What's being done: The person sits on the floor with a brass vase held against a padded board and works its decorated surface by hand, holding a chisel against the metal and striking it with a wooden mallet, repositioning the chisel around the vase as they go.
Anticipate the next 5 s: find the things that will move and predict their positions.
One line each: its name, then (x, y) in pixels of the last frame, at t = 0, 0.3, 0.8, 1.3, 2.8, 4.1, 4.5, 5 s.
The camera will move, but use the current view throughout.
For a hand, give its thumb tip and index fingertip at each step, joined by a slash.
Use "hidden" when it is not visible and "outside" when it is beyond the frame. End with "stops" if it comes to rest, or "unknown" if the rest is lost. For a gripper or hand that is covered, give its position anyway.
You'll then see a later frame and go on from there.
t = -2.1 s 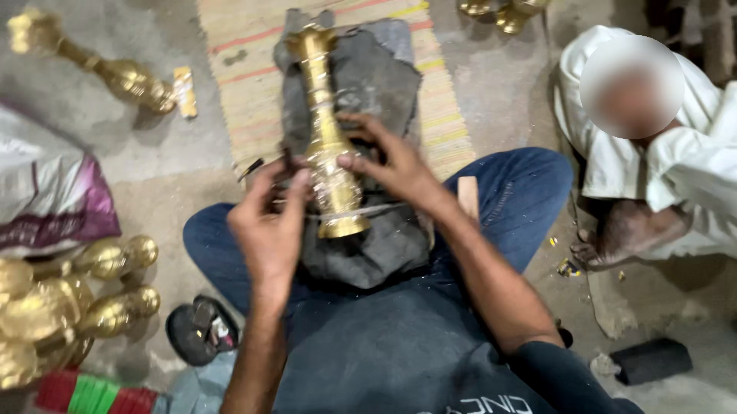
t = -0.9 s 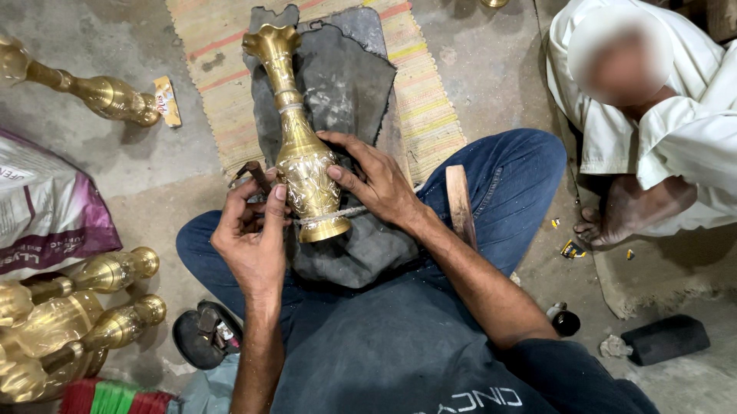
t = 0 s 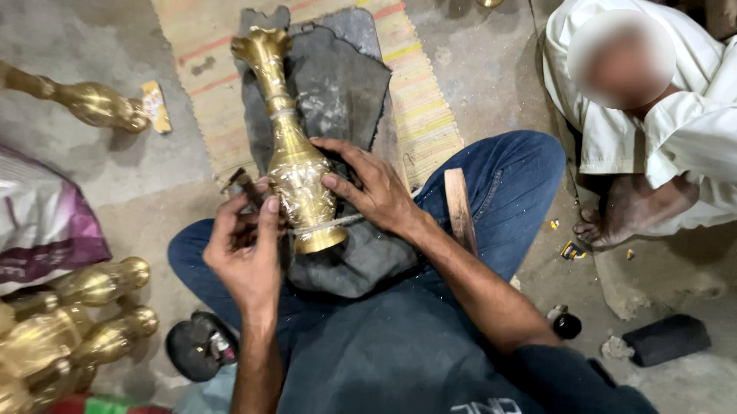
engraved brass vase: (293, 152) (293, 151) (300, 156) (293, 153) (277, 169) stops
dark metal chisel: (249, 190) (225, 198) (238, 178) (244, 172) (226, 212) (247, 204) (247, 203) (244, 208)
wooden mallet stick: (459, 210) (459, 210) (459, 210) (459, 210) (443, 229) (229, 154) (205, 150) (184, 147)
left hand: (271, 206)/(258, 192) (245, 205)/(235, 209) (251, 175)/(245, 177) (257, 178)/(248, 171) (245, 217)/(232, 204) (270, 208)/(252, 198) (269, 207)/(249, 192) (269, 208)/(251, 205)
right hand: (326, 186)/(321, 149) (320, 176)/(315, 140) (324, 188)/(318, 150) (318, 184)/(312, 147) (428, 243)/(449, 212) (256, 145)/(225, 120) (250, 141)/(213, 116) (230, 129)/(234, 111)

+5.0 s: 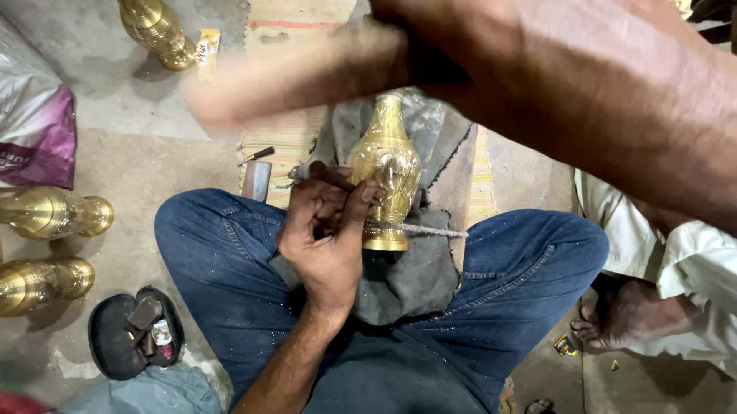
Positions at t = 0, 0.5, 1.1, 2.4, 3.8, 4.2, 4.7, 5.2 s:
engraved brass vase: (386, 145) (386, 145) (386, 145) (386, 145) (386, 145) (383, 153) (391, 155) (405, 145)
dark metal chisel: (336, 179) (342, 188) (334, 191) (334, 218) (373, 187) (304, 96) (331, 121) (393, 186)
wooden mallet stick: (340, 67) (364, 124) (355, 122) (381, 154) (471, 140) (419, 117) (424, 121) (493, 147)
left hand: (366, 190)/(346, 178) (363, 193)/(341, 182) (362, 198)/(339, 197) (345, 199)/(329, 189) (378, 205)/(375, 179) (309, 103)/(305, 77) (359, 140)/(344, 119) (404, 208)/(400, 180)
right hand: (429, 63)/(444, 43) (440, 63)/(421, 38) (439, 82)/(432, 54) (446, 116)/(454, 85) (500, 140)/(531, 114) (401, 175)/(410, 111) (413, 164)/(431, 126) (522, 156)/(539, 124)

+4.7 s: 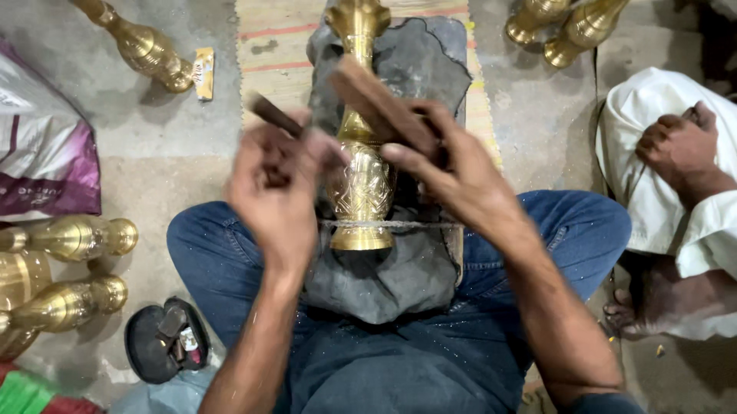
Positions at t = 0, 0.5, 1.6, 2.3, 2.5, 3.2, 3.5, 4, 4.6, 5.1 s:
dark metal chisel: (288, 124) (362, 182) (385, 176) (415, 189) (424, 193) (423, 193) (424, 195) (428, 206) (427, 216) (426, 223)
wooden mallet stick: (389, 110) (448, 130) (488, 147) (493, 190) (524, 198) (585, 191) (497, 195) (507, 207) (575, 235) (555, 249)
left hand: (318, 139)/(303, 119) (377, 203)/(366, 175) (385, 202)/(392, 169) (402, 207)/(421, 173) (411, 215)/(427, 182) (409, 214)/(425, 181) (410, 218)/(425, 186) (404, 224)/(427, 198) (401, 230)/(427, 204) (409, 234)/(427, 207)
right hand: (387, 156)/(407, 114) (496, 135)/(505, 99) (489, 156)/(517, 132) (510, 190)/(528, 188) (506, 196)/(523, 187) (518, 185)/(532, 198) (508, 201)/(527, 193) (506, 191)/(532, 196) (523, 193)/(540, 207) (485, 202)/(503, 210)

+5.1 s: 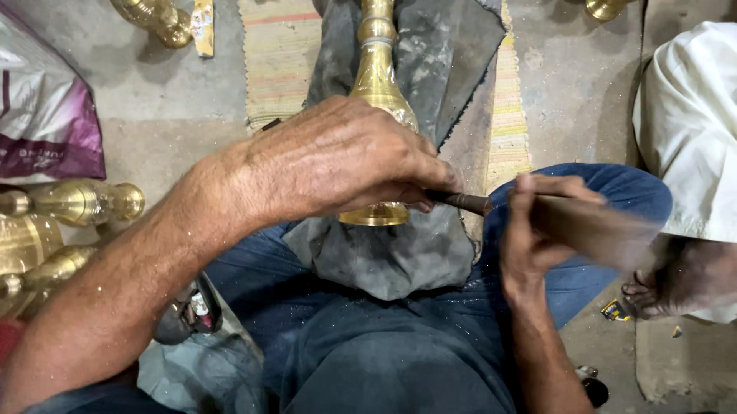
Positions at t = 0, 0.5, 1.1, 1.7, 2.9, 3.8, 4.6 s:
engraved brass vase: (378, 97) (378, 97) (371, 99) (381, 74) stops
dark metal chisel: (449, 199) (444, 192) (226, 84) (434, 121) (458, 126) stops
wooden mallet stick: (587, 230) (635, 217) (413, 61) (461, 45) (597, 108) (568, 107) (538, 111)
left hand: (429, 211)/(451, 181) (418, 207)/(447, 186) (257, 95)/(244, 66) (430, 160)/(440, 108) (450, 156)/(464, 110) (441, 162)/(454, 118) (438, 161)/(451, 115)
right hand: (511, 175)/(531, 185) (546, 177)/(574, 179) (389, 140)/(448, 56) (450, 115)/(472, 61) (552, 132)/(589, 113) (552, 140)/(582, 133) (545, 140)/(577, 128)

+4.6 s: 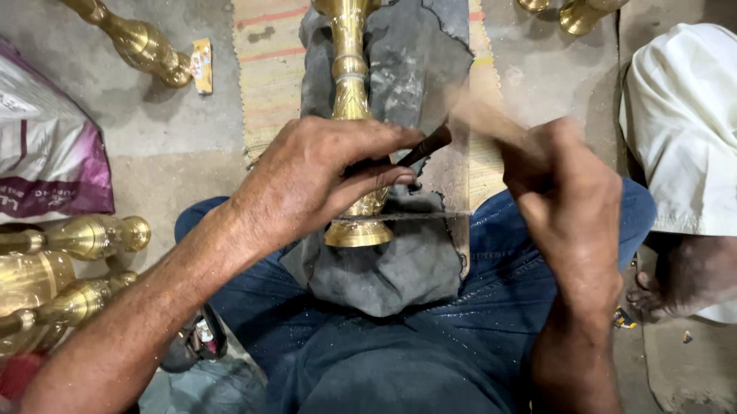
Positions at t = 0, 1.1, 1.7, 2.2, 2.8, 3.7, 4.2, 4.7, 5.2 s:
dark metal chisel: (419, 152) (413, 149) (413, 148) (411, 152) (411, 148) (406, 147) (403, 142) (398, 142) (393, 136)
wooden mallet stick: (502, 131) (488, 130) (574, 100) (490, 136) (569, 95) (531, 109) (574, 86) (474, 114) (571, 59)
left hand: (406, 185)/(415, 143) (402, 181)/(408, 145) (400, 181)/(407, 137) (398, 184)/(400, 146) (397, 183)/(406, 142) (396, 178)/(401, 136) (392, 179)/(399, 134) (387, 179)/(391, 139) (383, 173)/(387, 127)
right hand: (511, 157)/(538, 145) (499, 172)/(516, 148) (510, 155)/(534, 142) (505, 173)/(523, 152) (507, 136)/(540, 117) (503, 137)/(532, 131) (502, 147)/(526, 134) (507, 161)/(507, 132) (509, 102)/(555, 70)

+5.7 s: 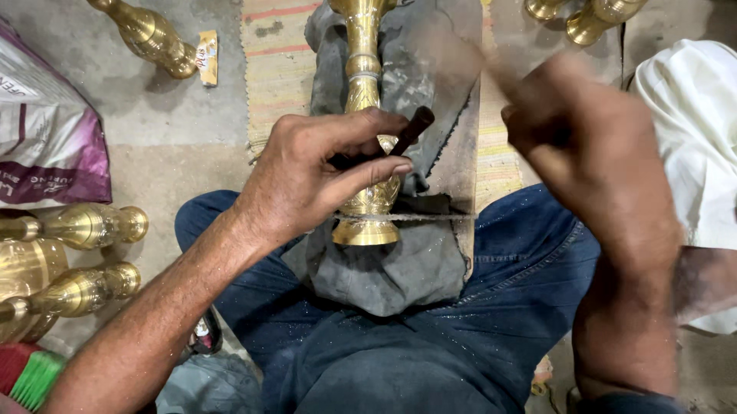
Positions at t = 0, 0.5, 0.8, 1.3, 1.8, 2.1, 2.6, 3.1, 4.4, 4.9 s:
dark metal chisel: (407, 137) (399, 131) (394, 125) (385, 125) (378, 120) (376, 126) (362, 122) (353, 125) (321, 134) (318, 137)
wooden mallet stick: (489, 71) (465, 87) (474, 60) (497, 24) (427, 37) (440, 59) (432, 17) (460, 7) (380, 3) (328, 40)
left hand: (399, 170)/(399, 131) (398, 168)/(390, 138) (393, 160)/(392, 125) (386, 160)/(376, 127) (383, 160)/(373, 121) (382, 161)/(369, 130) (372, 155)/(361, 116) (368, 157)/(354, 120) (346, 155)/(328, 124) (345, 158)/(326, 133)
right hand: (509, 121)/(532, 105) (502, 118)/(525, 78) (511, 88)/(539, 56) (493, 83)/(514, 34) (496, 84)/(504, 54) (503, 70)/(515, 33) (494, 55)/(506, 25) (494, 59)/(512, 27) (449, 36)/(451, 18) (424, 42)/(421, 16)

